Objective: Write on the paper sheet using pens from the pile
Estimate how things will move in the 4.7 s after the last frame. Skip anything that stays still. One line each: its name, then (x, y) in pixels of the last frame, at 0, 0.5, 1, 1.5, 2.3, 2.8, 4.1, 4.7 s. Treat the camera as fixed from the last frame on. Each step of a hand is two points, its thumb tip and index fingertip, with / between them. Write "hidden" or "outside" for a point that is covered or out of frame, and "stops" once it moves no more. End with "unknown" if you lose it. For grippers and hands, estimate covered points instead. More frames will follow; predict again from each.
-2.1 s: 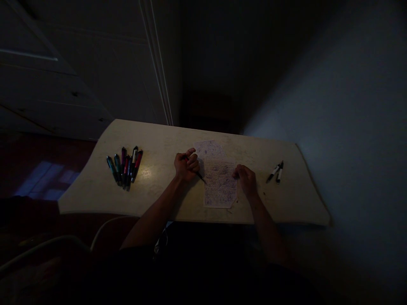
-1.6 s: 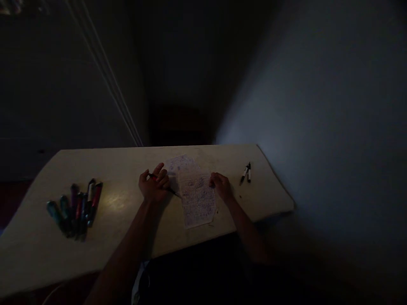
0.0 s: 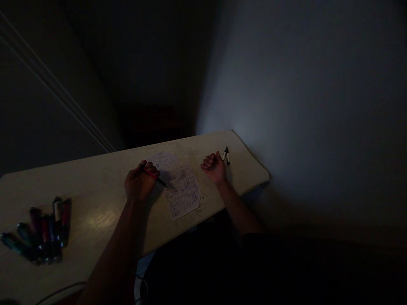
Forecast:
red pen with black grip: (156, 178) (157, 179) (165, 186) (162, 185) (160, 182) (228, 157) (230, 162) (230, 162)
left hand: (139, 164)/(142, 164) (150, 163)/(150, 165) (163, 170)/(158, 171) (155, 168)/(156, 167) (143, 163)/(160, 164) (145, 163)/(155, 162) (72, 231)/(66, 233) (77, 225)/(69, 235)
right hand: (216, 150)/(212, 160) (175, 192)/(176, 191) (173, 201)/(174, 197) (167, 201)/(168, 197) (164, 194)/(167, 194) (226, 160)/(228, 167) (196, 193)/(194, 192) (197, 192)/(195, 191)

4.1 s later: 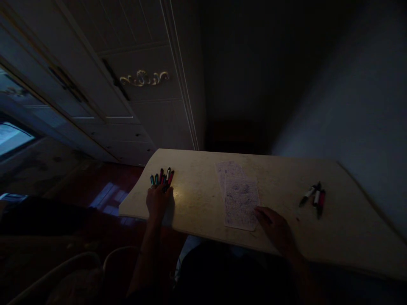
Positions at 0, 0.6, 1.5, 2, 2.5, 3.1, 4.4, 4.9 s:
red pen with black clicker: (170, 180) (170, 179) (200, 182) (226, 174) (227, 174) (227, 175) (226, 171) (226, 171)
left hand: (172, 188)/(169, 187) (174, 185)/(170, 189) (216, 178)/(216, 176) (209, 160)/(238, 165) (222, 164)/(237, 173) (230, 173)/(235, 174) (227, 165)/(231, 170) (230, 167)/(231, 169)
right hand: (255, 212)/(253, 211) (258, 212)/(255, 210) (257, 211)/(253, 211) (256, 211)/(253, 210) (260, 191)/(255, 191) (245, 169)/(247, 182) (238, 174)/(238, 173) (238, 174)/(236, 174)

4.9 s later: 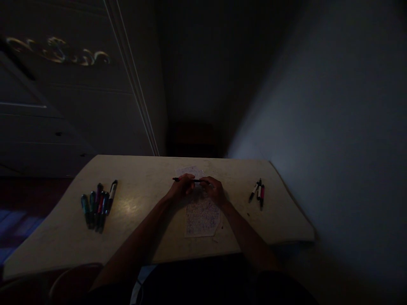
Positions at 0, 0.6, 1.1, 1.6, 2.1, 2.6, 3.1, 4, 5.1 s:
left hand: (192, 175)/(194, 177) (196, 184)/(195, 181) (198, 185)/(199, 177) (199, 182)/(197, 183) (196, 177)/(195, 182) (194, 179)/(192, 181) (189, 180)/(184, 172) (185, 175)/(186, 181) (183, 175)/(188, 185)
right hand: (201, 182)/(199, 182) (207, 178)/(209, 189) (206, 177)/(207, 190) (203, 182)/(203, 192) (201, 184)/(200, 185) (204, 184)/(204, 185) stops

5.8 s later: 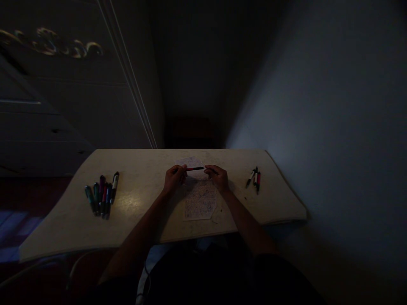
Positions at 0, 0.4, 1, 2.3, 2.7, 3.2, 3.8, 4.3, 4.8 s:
red pen with black clicker: (191, 169) (191, 170) (192, 171) (192, 171) (192, 171) (193, 172) (197, 176) (201, 178) (201, 173)
left hand: (186, 166)/(184, 173) (187, 167)/(184, 173) (189, 168)/(186, 173) (189, 169)/(186, 172) (189, 170)/(187, 171) (190, 170)/(188, 171) (195, 174)/(193, 175) (199, 178)/(195, 182) (197, 177)/(194, 167)
right hand: (205, 170)/(204, 168) (217, 165)/(213, 161) (219, 169)/(217, 164) (225, 169)/(222, 169) (224, 170)/(221, 169) (224, 169)/(221, 166) (203, 180)/(200, 174) (204, 179)/(202, 177) (209, 175)/(205, 174)

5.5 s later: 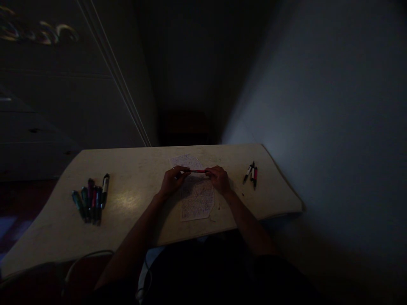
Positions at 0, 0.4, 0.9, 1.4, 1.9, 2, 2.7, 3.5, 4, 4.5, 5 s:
red pen with black clicker: (198, 171) (197, 171) (197, 173) (198, 173) (198, 172) (198, 172) (198, 172) (193, 172) (189, 174) (186, 171) (188, 170)
left hand: (189, 173)/(188, 171) (188, 173)/(185, 164) (185, 170)/(185, 174) (186, 171)/(184, 181) (189, 173)/(188, 173) (188, 172)/(187, 175) (189, 173)/(188, 171) (184, 172)/(185, 170) (179, 171)/(184, 170) (177, 170)/(182, 167) unknown
right hand: (205, 172)/(202, 171) (204, 173)/(201, 172) (204, 173)/(201, 172) (204, 173)/(201, 172) (204, 173)/(201, 171) (204, 173)/(201, 172) (204, 173)/(202, 171) (208, 172)/(204, 170) (212, 171)/(208, 171) stops

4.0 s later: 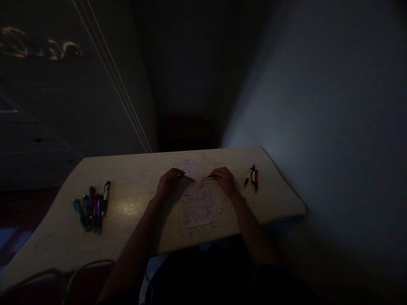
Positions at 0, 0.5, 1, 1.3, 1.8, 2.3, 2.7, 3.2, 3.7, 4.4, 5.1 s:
thin pen ink refill: (205, 179) (205, 178) (203, 179) (200, 180) (198, 181) stops
black pen grip section: (214, 176) (213, 175) (212, 176) (210, 177) (210, 180) (210, 180) (212, 178) (210, 175) (225, 166) (223, 173) (223, 173)
right hand: (213, 175)/(209, 175) (214, 175)/(210, 174) (212, 176)/(209, 175) (209, 178)/(207, 176) (207, 180)/(204, 179) (210, 179)/(206, 180) (213, 177)/(208, 178) (210, 177)/(207, 174) (225, 166)/(225, 166) (239, 162)/(232, 169) (232, 163)/(231, 180)

